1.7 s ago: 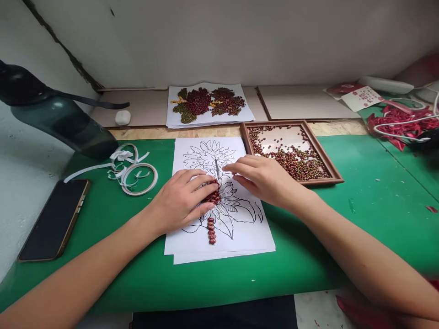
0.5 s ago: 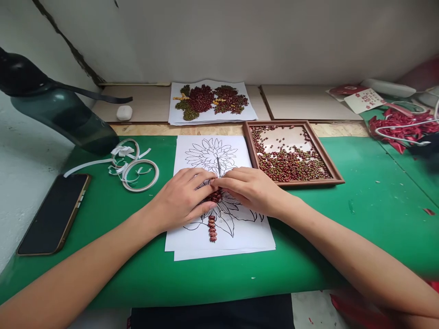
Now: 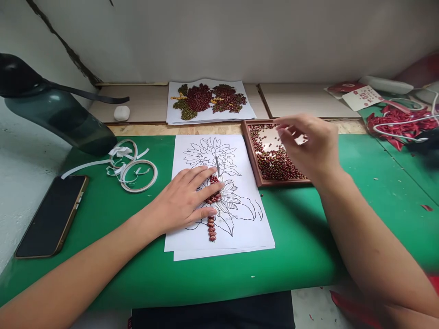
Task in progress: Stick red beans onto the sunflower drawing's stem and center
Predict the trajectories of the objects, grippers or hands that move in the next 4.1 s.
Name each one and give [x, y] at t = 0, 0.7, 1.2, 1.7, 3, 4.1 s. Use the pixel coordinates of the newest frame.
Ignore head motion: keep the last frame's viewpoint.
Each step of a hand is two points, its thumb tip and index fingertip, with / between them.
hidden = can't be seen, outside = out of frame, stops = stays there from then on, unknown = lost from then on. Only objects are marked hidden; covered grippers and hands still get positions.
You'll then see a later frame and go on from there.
red bean: hidden [270, 151] [251, 153] [222, 179] [221, 184] [221, 184]
right hand: [281, 132]/[270, 128] [272, 151]/[271, 155] [256, 153]/[253, 156] [226, 178]/[223, 180] [226, 183]/[222, 186] [225, 182]/[222, 185]

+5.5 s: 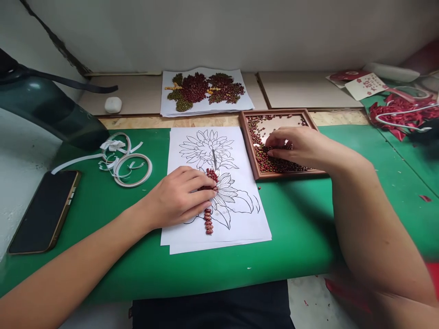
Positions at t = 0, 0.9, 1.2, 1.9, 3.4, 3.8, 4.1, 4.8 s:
right hand: [269, 152]/[267, 149] [281, 162]/[269, 163] [287, 148]/[275, 154] [286, 160]/[287, 141] [282, 144]/[268, 148] [279, 134]/[272, 140] [278, 135]/[272, 140] [287, 133]/[268, 136]

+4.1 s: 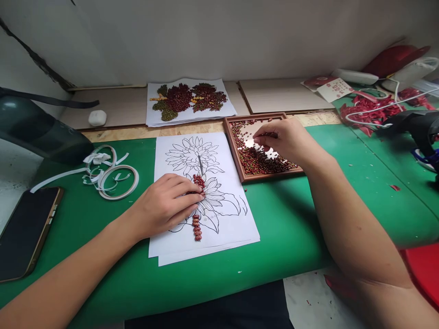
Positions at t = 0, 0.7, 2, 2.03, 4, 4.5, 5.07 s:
red bean: [246, 190] [246, 190] [246, 190] [246, 190] hidden hidden [230, 180]
left hand: [193, 204]/[203, 199] [193, 204]/[203, 199] [193, 203]/[203, 199] [193, 203]/[203, 199] [192, 199]/[201, 187] [194, 200]/[201, 183] [196, 205]/[204, 188]
right hand: [257, 139]/[254, 143] [265, 136]/[249, 140] [271, 154]/[268, 155] [270, 154]/[267, 155] unknown

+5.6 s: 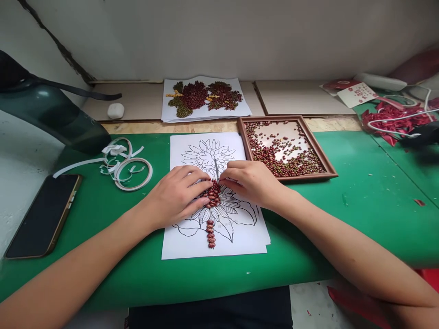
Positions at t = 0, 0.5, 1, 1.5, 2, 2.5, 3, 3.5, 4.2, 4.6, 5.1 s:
red bean: hidden hidden hidden hidden hidden hidden [278, 152] [275, 141] [225, 173] [209, 195] [209, 196]
left hand: [206, 198]/[212, 185] [207, 198]/[213, 185] [206, 198]/[213, 185] [206, 198]/[213, 186] [206, 198]/[213, 186] [206, 198]/[213, 187] [205, 197]/[211, 190] [206, 199]/[214, 188] [207, 199]/[217, 188] [207, 195]/[208, 197] [204, 195]/[206, 196]
right hand: [222, 179]/[222, 182] [222, 181]/[219, 183] [225, 181]/[223, 186] [228, 185]/[225, 190] [229, 185]/[224, 191] [261, 151]/[256, 156] [281, 153]/[280, 154] [279, 143]/[275, 146] [226, 173]/[225, 176] [208, 199]/[210, 200] [211, 199]/[206, 199]

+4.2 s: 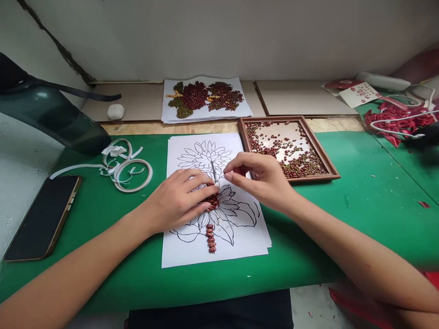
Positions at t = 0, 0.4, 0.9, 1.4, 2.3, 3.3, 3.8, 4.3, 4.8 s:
red bean: [225, 175] [209, 197] [209, 198] [209, 198] [217, 187] stops
left hand: [207, 201]/[217, 190] [207, 198]/[208, 199] [204, 197]/[206, 199] [202, 196]/[205, 199] [204, 196]/[206, 195] [207, 199]/[210, 195] stops
right hand: [226, 175]/[225, 178] [208, 201]/[210, 202] [211, 201]/[206, 202] [210, 200]/[209, 203] [220, 187]/[218, 188] [221, 182]/[217, 184] [219, 183]/[216, 183] [220, 183]/[216, 184] [222, 186]/[217, 189]

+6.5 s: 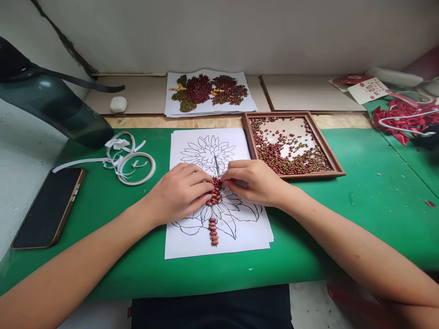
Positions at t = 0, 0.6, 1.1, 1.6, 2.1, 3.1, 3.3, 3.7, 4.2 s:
left hand: [210, 193]/[214, 190] [210, 194]/[214, 190] [210, 193]/[214, 189] [210, 194]/[215, 189] [215, 205]/[225, 185] [216, 224]/[230, 193] [215, 221]/[229, 194] [214, 215]/[226, 195] [215, 207]/[222, 195]
right hand: [227, 181]/[221, 185] [227, 184]/[219, 187] [227, 183]/[220, 186] [228, 185]/[222, 190] [280, 134]/[274, 131] [276, 147]/[267, 149] [286, 138]/[273, 141] [296, 134]/[276, 137] [265, 152]/[258, 144]

